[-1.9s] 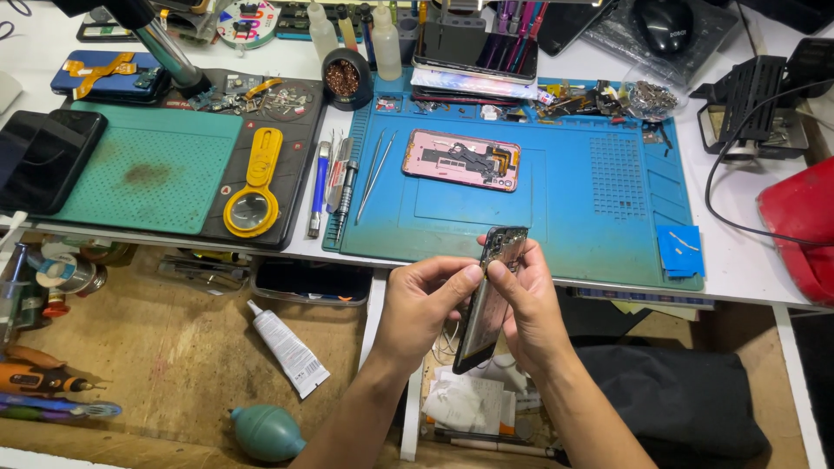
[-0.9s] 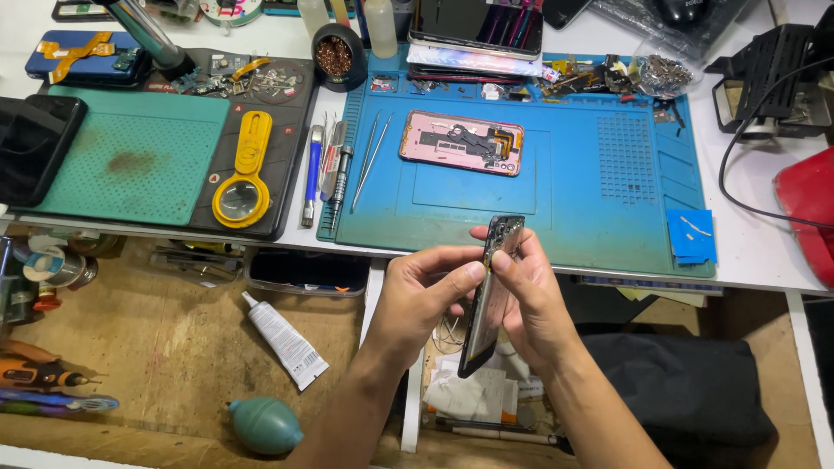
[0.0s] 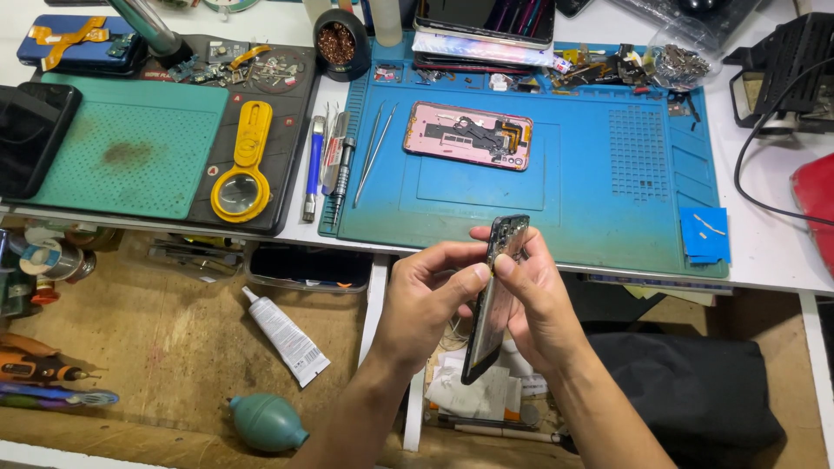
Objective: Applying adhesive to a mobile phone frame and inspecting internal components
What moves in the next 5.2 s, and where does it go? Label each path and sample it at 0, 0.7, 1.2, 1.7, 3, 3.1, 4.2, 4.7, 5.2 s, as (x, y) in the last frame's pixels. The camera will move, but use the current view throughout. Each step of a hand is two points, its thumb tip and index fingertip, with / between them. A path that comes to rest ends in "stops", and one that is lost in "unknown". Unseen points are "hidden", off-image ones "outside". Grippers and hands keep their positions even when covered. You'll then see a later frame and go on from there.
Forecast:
left hand: (489, 268)/(494, 247) (492, 273)/(497, 250) (489, 272)/(493, 251) (491, 273)/(494, 247) (490, 275)/(494, 249) (490, 276)/(495, 249) (487, 283)/(489, 250) stops
right hand: (499, 255)/(495, 232) (497, 262)/(491, 234) (496, 265)/(490, 236) (497, 263)/(488, 233) (497, 269)/(493, 238) (496, 270)/(492, 238) (503, 255)/(495, 236) (495, 275)/(493, 236) (492, 278)/(494, 238)

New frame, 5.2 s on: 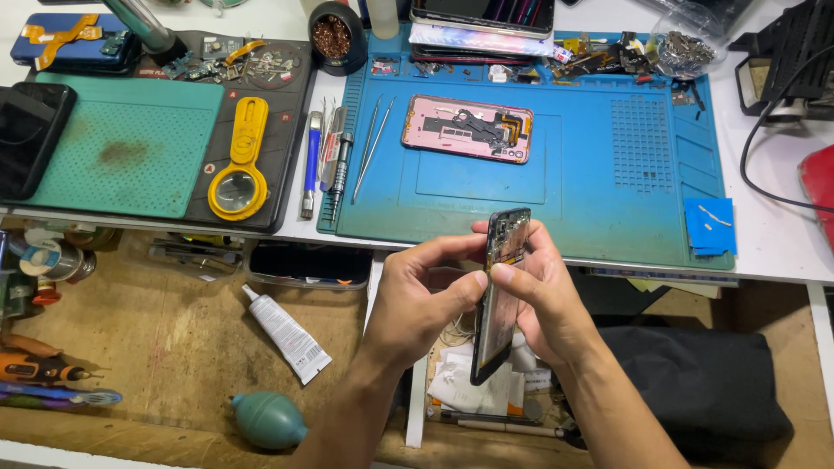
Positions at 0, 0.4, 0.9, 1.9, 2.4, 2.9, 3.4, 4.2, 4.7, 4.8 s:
left hand: (487, 278)/(488, 241) (485, 278)/(486, 239) (484, 279)/(483, 236) (485, 281)/(485, 242) (489, 281)/(491, 238) (488, 283)/(488, 238) (488, 283)/(488, 244) (425, 230)/(457, 225) (452, 242)/(462, 234) (451, 243)/(461, 232)
right hand: (492, 273)/(494, 232) (483, 286)/(488, 234) (480, 299)/(488, 233) (479, 303)/(486, 233) (495, 290)/(482, 234) (487, 300)/(484, 236) (484, 302)/(488, 232) (490, 297)/(488, 235) (497, 283)/(495, 231) (500, 282)/(495, 230)

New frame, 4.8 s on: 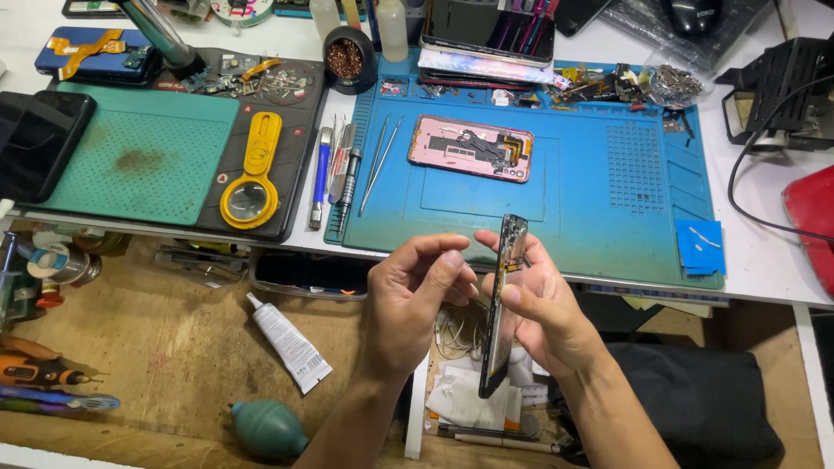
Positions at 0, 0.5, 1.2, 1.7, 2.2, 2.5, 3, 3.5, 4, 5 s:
left hand: (457, 254)/(466, 245) (492, 288)/(494, 262) (495, 293)/(496, 265) (495, 293)/(500, 268) stops
right hand: (501, 293)/(497, 244) (499, 288)/(497, 236) (498, 293)/(498, 235) (512, 288)/(496, 230) (507, 290)/(498, 230) (510, 293)/(499, 233) (509, 293)/(503, 234) (507, 292)/(503, 235) (505, 290)/(503, 235) (518, 285)/(505, 233)

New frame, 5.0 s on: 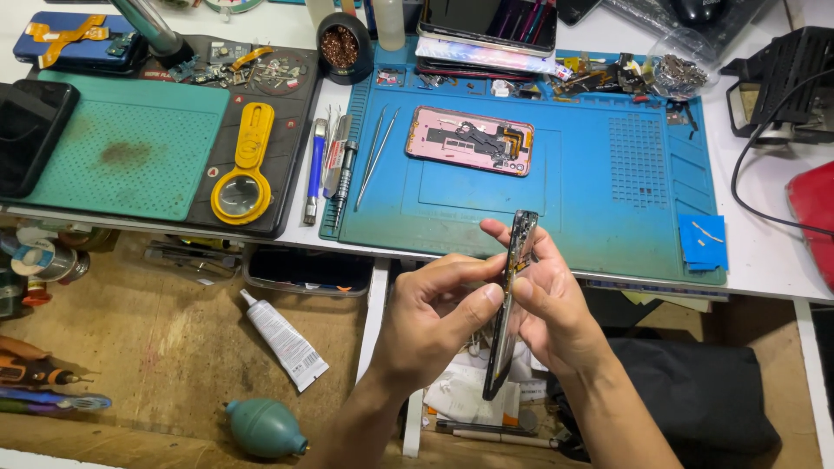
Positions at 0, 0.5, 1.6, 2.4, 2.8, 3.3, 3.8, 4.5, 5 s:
left hand: (496, 294)/(507, 262) (465, 255)/(485, 241) (496, 292)/(501, 275) (496, 292)/(501, 278) (497, 294)/(502, 277) (497, 291)/(503, 276) (500, 299)/(505, 281) stops
right hand: (520, 284)/(505, 229) (521, 281)/(504, 229) (511, 281)/(505, 222) (513, 282)/(503, 221) (516, 282)/(501, 221) (511, 282)/(504, 221) (513, 294)/(503, 222) (554, 286)/(499, 221) (512, 299)/(500, 222)

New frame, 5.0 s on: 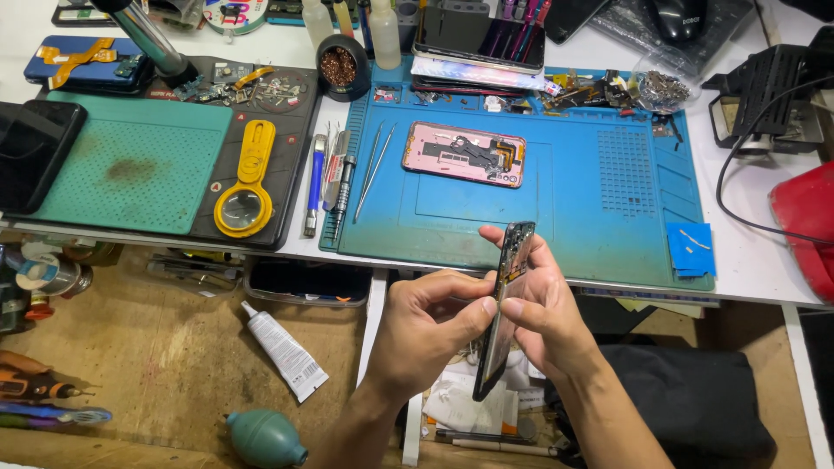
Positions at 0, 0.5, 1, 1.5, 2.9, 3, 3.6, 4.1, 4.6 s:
black phone frame with exposed internals: (503, 310) (505, 310) (505, 310) (504, 311) (526, 313) (529, 313) (525, 315) (504, 319) (499, 316)
left hand: (492, 304)/(497, 288) (492, 306)/(498, 288) (492, 306)/(499, 292) (492, 304)/(499, 293) (448, 281)/(466, 273) (461, 274)/(470, 273) (436, 289)/(472, 268) (451, 275)/(462, 239) (487, 294)/(489, 259)
right hand: (504, 304)/(493, 231) (504, 304)/(493, 230) (503, 304)/(495, 229) (504, 301)/(492, 230) (536, 295)/(511, 237) (540, 294)/(511, 237) (534, 299)/(511, 239) (504, 310)/(488, 237) (494, 310)/(485, 234)

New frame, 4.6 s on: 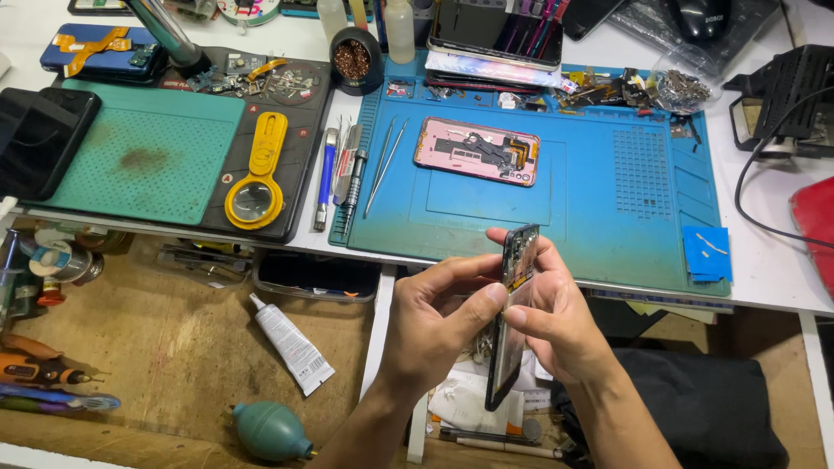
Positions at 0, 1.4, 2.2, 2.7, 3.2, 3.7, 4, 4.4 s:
black phone frame with exposed internals: (512, 317) (503, 326) (504, 328) (487, 316) (489, 317) (491, 322) (497, 336) (496, 338)
left hand: (501, 294)/(503, 258) (488, 294)/(485, 237) (486, 287)/(478, 212) (474, 280)/(443, 208) (471, 278)/(439, 208) (484, 282)/(440, 215) (501, 299)/(459, 222) (499, 299)/(463, 223)
right hand: (507, 310)/(498, 233) (499, 316)/(493, 260) (527, 302)/(498, 222) (536, 252)/(514, 240) (539, 247)/(524, 262) (532, 268)/(524, 228) (504, 325)/(501, 225) (505, 323)/(494, 232)

